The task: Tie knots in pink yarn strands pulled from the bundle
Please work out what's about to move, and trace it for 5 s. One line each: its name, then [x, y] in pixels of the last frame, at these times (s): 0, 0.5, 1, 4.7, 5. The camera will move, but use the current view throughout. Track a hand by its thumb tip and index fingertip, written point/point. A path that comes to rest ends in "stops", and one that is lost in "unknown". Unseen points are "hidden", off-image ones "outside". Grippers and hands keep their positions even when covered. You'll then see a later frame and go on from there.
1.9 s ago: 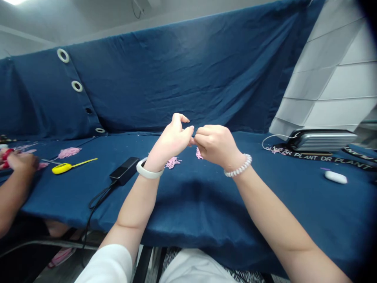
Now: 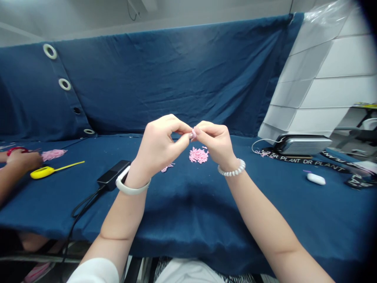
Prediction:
left hand: [190, 132]/[194, 136] [190, 127]/[193, 129] [190, 126]/[190, 127] [155, 153]/[154, 151] [152, 151]/[150, 149]
right hand: [193, 131]/[192, 140] [197, 125]/[195, 133] [200, 124]/[197, 135] [206, 154]/[204, 147] [204, 155]/[202, 149]

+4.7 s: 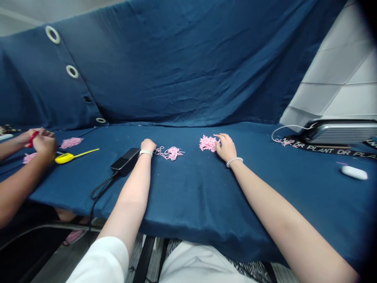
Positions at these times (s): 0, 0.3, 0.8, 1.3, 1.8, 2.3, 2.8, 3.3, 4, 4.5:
pink yarn strand: [158, 150] [158, 147] [176, 127] [197, 122] [192, 109] [223, 114] [205, 166] [209, 165] [209, 165] [205, 164]
left hand: [164, 141]/[162, 139] [161, 139]/[158, 137] [187, 109]/[183, 100] [188, 99]/[185, 94] [156, 83]/[162, 73] [182, 92]/[181, 99] [201, 147]/[200, 150] [210, 157]/[211, 156] [211, 159]/[210, 158] [209, 156]/[207, 157]
right hand: [217, 142]/[216, 135] [216, 144]/[213, 137] [208, 115]/[204, 109] [198, 126]/[196, 131] [217, 116]/[215, 121] [287, 87]/[285, 110] [223, 142]/[218, 147] [213, 155]/[212, 150] [209, 160]/[209, 150] [208, 161]/[208, 150]

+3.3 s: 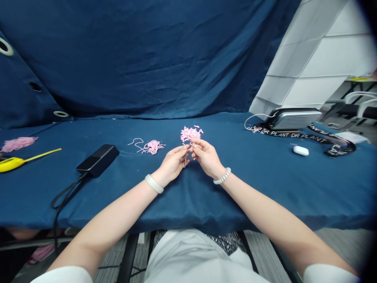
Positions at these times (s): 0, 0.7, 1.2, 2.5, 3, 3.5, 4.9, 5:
pink yarn strand: [188, 156] [188, 156] [184, 156] [188, 156] [191, 158] [192, 156] [196, 148] [195, 151]
left hand: [189, 148]/[190, 147] [189, 149]/[189, 149] [188, 147]/[186, 148] [184, 143]/[181, 144] [193, 153]/[190, 158] [196, 157]/[192, 162] [193, 154]/[194, 158] [193, 154]/[194, 160]
right hand: [192, 146]/[190, 141] [187, 151]/[188, 141] [186, 152]/[187, 142] [192, 144]/[197, 155] [192, 155]/[195, 154] [191, 152]/[185, 149] [201, 137]/[201, 147] [198, 141]/[198, 151]

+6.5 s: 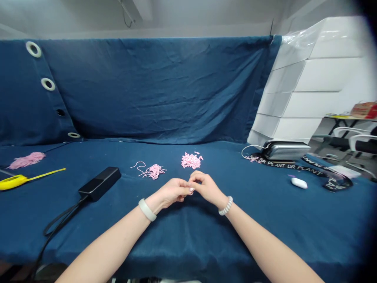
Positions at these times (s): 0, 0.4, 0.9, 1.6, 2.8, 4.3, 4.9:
pink yarn strand: [191, 189] [195, 188] [194, 185] [188, 180] [186, 178] [193, 187] [189, 186]
left hand: [197, 191]/[191, 193] [197, 187]/[193, 188] [196, 185]/[191, 187] [190, 178]/[186, 181] [187, 176]/[182, 180] [195, 188]/[191, 191] [193, 186]/[190, 188]
right hand: [187, 183]/[191, 186] [193, 171]/[195, 189] [190, 180]/[195, 189] [193, 177]/[193, 183] [215, 168]/[225, 162] [195, 190]/[192, 190] [195, 187]/[190, 189]

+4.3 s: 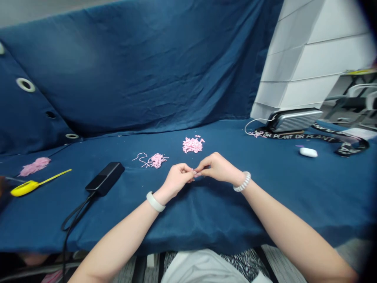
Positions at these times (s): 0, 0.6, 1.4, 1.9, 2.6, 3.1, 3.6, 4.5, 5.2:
pink yarn strand: [196, 173] [191, 172] [193, 171] [195, 172] [194, 171] [192, 169] [190, 164] [194, 165] [193, 164]
left hand: [198, 173]/[193, 176] [196, 171]/[192, 174] [196, 170]/[191, 173] [197, 171]/[196, 175] [184, 161]/[185, 164] [184, 164]/[183, 161] [190, 164]/[189, 163] [193, 165]/[195, 164] [193, 164]/[193, 164]
right hand: [198, 176]/[195, 175] [198, 173]/[192, 175] [196, 171]/[193, 171] [198, 171]/[193, 170] [193, 174]/[191, 175] [195, 169]/[191, 171] [194, 165]/[190, 167] [193, 166]/[193, 167] [194, 166]/[194, 167]

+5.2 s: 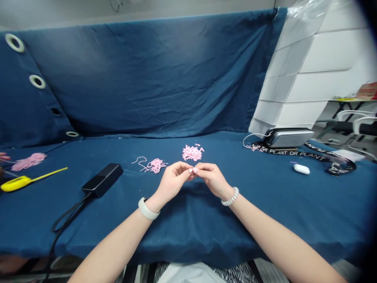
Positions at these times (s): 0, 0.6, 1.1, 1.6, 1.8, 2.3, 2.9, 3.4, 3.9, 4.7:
pink yarn strand: [194, 170] [192, 169] [192, 167] [191, 169] [192, 174] [188, 172] [189, 171] [194, 144] hidden hidden
pink yarn strand: hidden hidden hidden hidden hidden hidden hidden hidden [142, 160] [170, 165]
left hand: [194, 170]/[193, 170] [194, 172]/[193, 169] [190, 170]/[191, 169] [186, 170]/[188, 172] [187, 173]/[192, 176] [188, 172]/[188, 175] [190, 175]/[192, 175] [188, 173]/[189, 171] [142, 162]/[140, 162] [166, 151]/[166, 159]
right hand: [194, 172]/[194, 173] [193, 170]/[192, 170] [194, 167]/[192, 171] [171, 255]/[166, 253] [154, 280]/[158, 273] [193, 177]/[188, 166] [191, 172]/[189, 173] [195, 145]/[192, 146] [171, 154]/[166, 147] [164, 160]/[168, 165]

